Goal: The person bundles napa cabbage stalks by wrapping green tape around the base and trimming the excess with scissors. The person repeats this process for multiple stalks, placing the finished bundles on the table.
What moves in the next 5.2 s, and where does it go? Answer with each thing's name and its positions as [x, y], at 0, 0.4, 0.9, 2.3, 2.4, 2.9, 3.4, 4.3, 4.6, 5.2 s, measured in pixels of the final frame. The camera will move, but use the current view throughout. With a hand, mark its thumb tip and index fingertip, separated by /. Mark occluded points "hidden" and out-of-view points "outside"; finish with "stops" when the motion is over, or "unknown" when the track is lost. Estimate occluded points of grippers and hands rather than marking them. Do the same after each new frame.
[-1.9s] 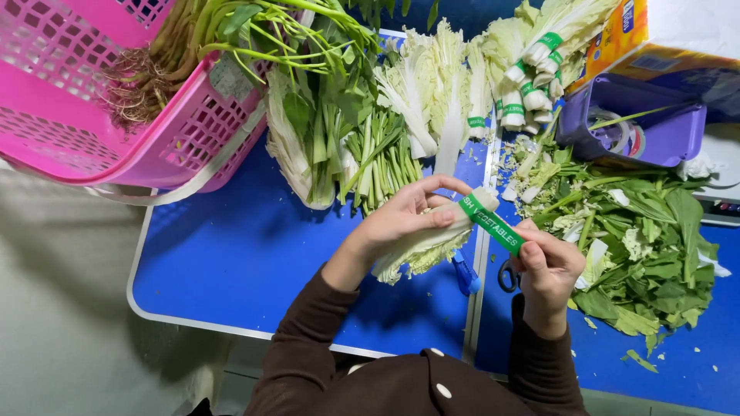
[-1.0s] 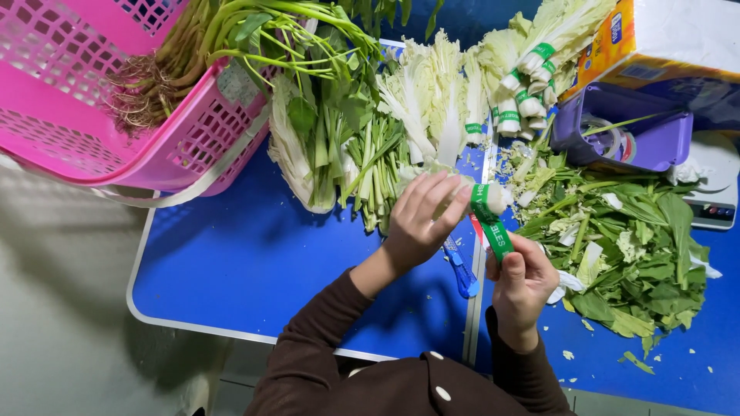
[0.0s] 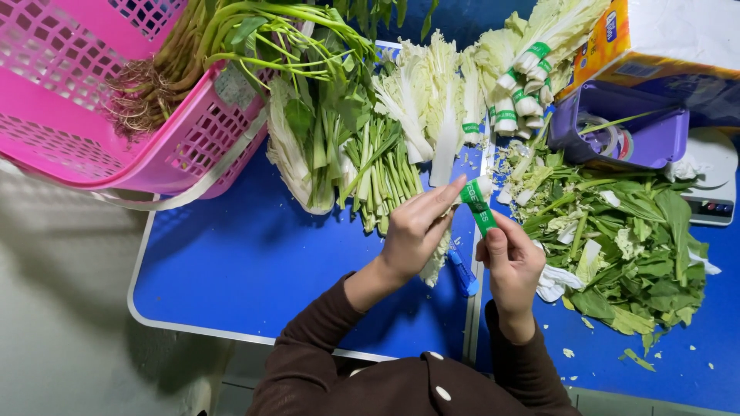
napa cabbage bundle: [444, 237] [447, 249] [451, 250] [447, 228] [446, 229] [442, 225] [436, 214] [435, 210] [433, 208] [439, 205]
green printed tape roll: [484, 223] [488, 217] [491, 215] [493, 204] [492, 206] [487, 201] [479, 185] [477, 185] [474, 184] [470, 183]
blue utility knife: [457, 263] [457, 263] [457, 263] [457, 263] [457, 263] [457, 263] [457, 263] [522, 233] [540, 213] [520, 218]
left hand: [451, 207]/[464, 177] [462, 214]/[477, 184] [464, 210]/[485, 184] [454, 192]/[472, 180] [455, 194]/[473, 181] [447, 190]/[465, 177] [434, 176]/[452, 160] [433, 174]/[451, 160] [436, 174]/[454, 158] [440, 178]/[450, 160]
right hand: [491, 227]/[485, 210] [497, 218]/[490, 204] [500, 220]/[491, 203] [578, 389]/outside [474, 343]/[491, 391] [530, 376]/outside [497, 242]/[481, 241] [531, 245]/[544, 214] [550, 239]/[562, 218] [540, 249]/[546, 226]

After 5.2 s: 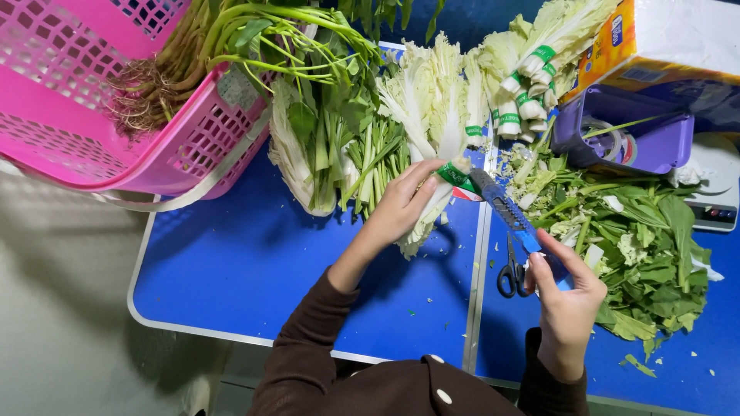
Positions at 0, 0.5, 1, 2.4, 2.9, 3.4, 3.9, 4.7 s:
napa cabbage bundle: [434, 208] [432, 210] [427, 208] [432, 211] [430, 206] [432, 206] [427, 206] [448, 205]
green printed tape roll: [465, 186] [464, 191] [460, 189] [457, 209] [449, 208] [431, 223] [442, 220] [447, 229]
blue utility knife: [515, 222] [506, 223] [500, 223] [494, 225] [491, 225] [492, 225] [476, 239] hidden
left hand: [435, 180]/[446, 162] [435, 182]/[447, 165] [429, 177]/[440, 161] [435, 180]/[445, 170] [429, 176]/[436, 172] [435, 180]/[442, 170] [423, 179]/[435, 162] [441, 193]/[454, 175]
right hand: [534, 253]/[540, 230] [522, 254]/[526, 230] [519, 258]/[526, 232] [512, 252]/[514, 227] [515, 255]/[514, 230] [524, 254]/[517, 230] [487, 258]/[492, 237] [465, 223]/[477, 186]

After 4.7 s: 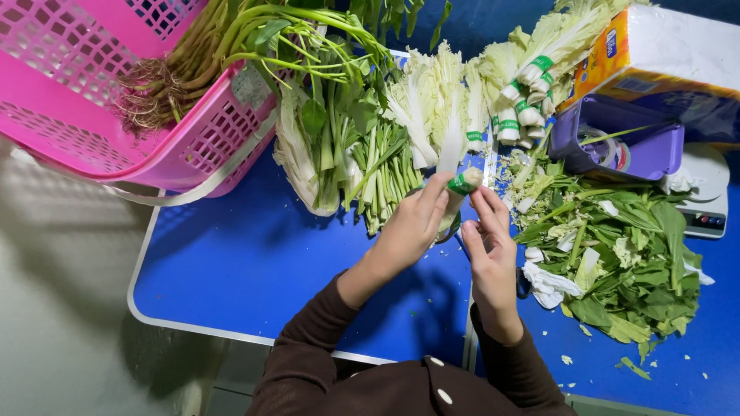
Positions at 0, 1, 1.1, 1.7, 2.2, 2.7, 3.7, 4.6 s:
napa cabbage bundle: [452, 203] [565, 77] [609, 14] [570, 38] [555, 44] stops
green printed tape roll: [449, 229] [366, 175] [374, 185] [394, 198] [398, 203] [426, 228] [434, 225] [465, 235]
left hand: [443, 194]/[456, 177] [388, 206]/[388, 142] [387, 212]/[393, 147] [386, 223]/[402, 151] [382, 221]/[404, 159] [418, 203]/[439, 183] [428, 202]/[445, 179] [457, 259]/[448, 253]
right hand: [465, 224]/[477, 189] [615, 83]/[635, 70] [616, 47]/[645, 29] [528, 104]/[563, 64] [457, 176]/[460, 139] [432, 254]/[447, 206] [448, 253]/[460, 222] [508, 215]/[505, 207]

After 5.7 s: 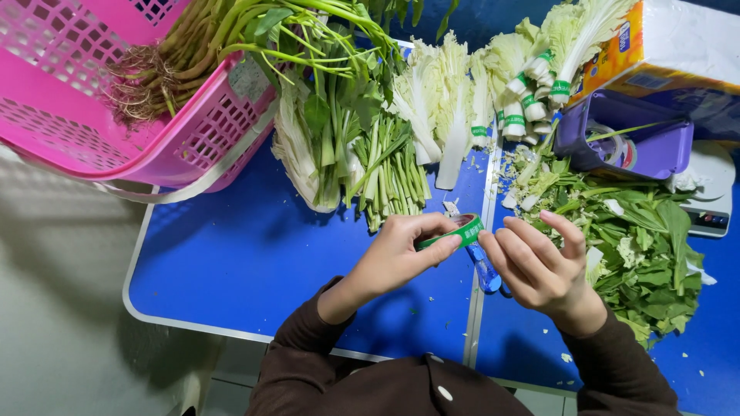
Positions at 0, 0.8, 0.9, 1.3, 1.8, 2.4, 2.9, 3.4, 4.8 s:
green printed tape roll: [451, 233] [442, 210] [440, 211] [429, 213] [422, 215] [421, 216] [421, 216] [420, 219] [425, 223]
left hand: [458, 240]/[461, 245] [470, 243]/[461, 248] [468, 241]/[455, 248] [461, 245]/[453, 244] [456, 242]/[445, 252] [454, 242]/[443, 252] [454, 243]/[440, 255] [450, 246]/[446, 250] [458, 249]/[447, 256]
right hand: [485, 230]/[484, 241] [484, 242]/[494, 193] [477, 237]/[508, 196] [477, 221]/[477, 214] [475, 217]/[468, 222] [467, 217]/[474, 232] [468, 214]/[471, 225] [468, 221]/[471, 230] [475, 206]/[481, 214]

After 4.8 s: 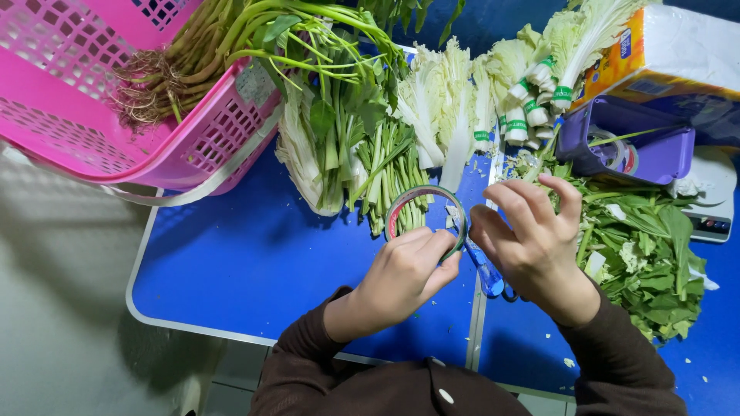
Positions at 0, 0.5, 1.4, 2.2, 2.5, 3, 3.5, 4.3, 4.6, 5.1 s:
green printed tape roll: [427, 223] [463, 212] [455, 212] [456, 213] [456, 212] [453, 210] [458, 209] [443, 205] [438, 208] [433, 205]
left hand: [459, 248]/[448, 255] [466, 245]/[465, 245] [477, 248]/[471, 252] [486, 252]/[472, 254] [476, 252]/[473, 255] [477, 253]/[472, 252] [487, 252]/[479, 249] [469, 238]/[463, 238] [467, 239]/[460, 239] [462, 237]/[454, 239]
right hand: [476, 206]/[482, 214] [486, 244]/[510, 187] [483, 236]/[468, 228] [489, 238]/[471, 228] [487, 237]/[475, 232] [488, 226]/[470, 229] [498, 236]/[474, 231] [478, 217]/[481, 211] [483, 210]/[479, 214] [484, 211]/[479, 205]

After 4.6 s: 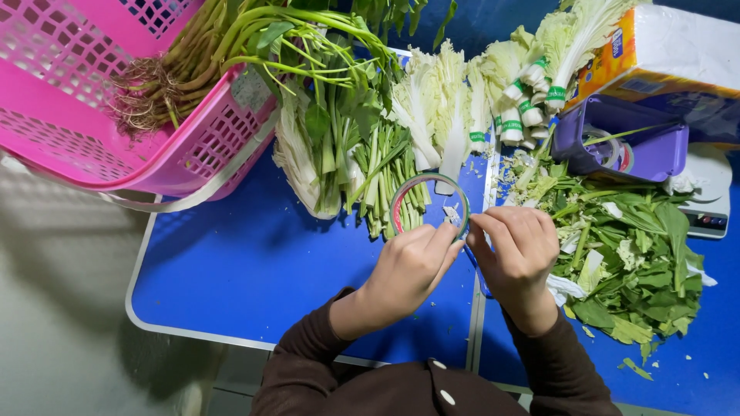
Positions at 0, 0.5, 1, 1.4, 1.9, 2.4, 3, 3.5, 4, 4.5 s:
green printed tape roll: [430, 210] [425, 207] [422, 211] [426, 216] [422, 215] [429, 218] [439, 210] [434, 223] [433, 230] [430, 210]
left hand: [460, 241]/[453, 241] [454, 239]/[446, 241] [455, 241]/[450, 238] [457, 247]/[449, 247] [453, 246]/[445, 246] [456, 248]/[448, 250] [451, 238]/[450, 241] [443, 243]/[443, 246] [444, 246]/[443, 251] [461, 242]/[449, 244]
right hand: [475, 211]/[471, 216] [476, 213]/[471, 207] [470, 211]/[466, 215] [480, 206]/[472, 210] [471, 215]/[468, 222] [491, 191]/[483, 197] [473, 220]/[472, 228] [465, 219]/[468, 231] [461, 228]/[463, 234] [470, 229]/[450, 220]

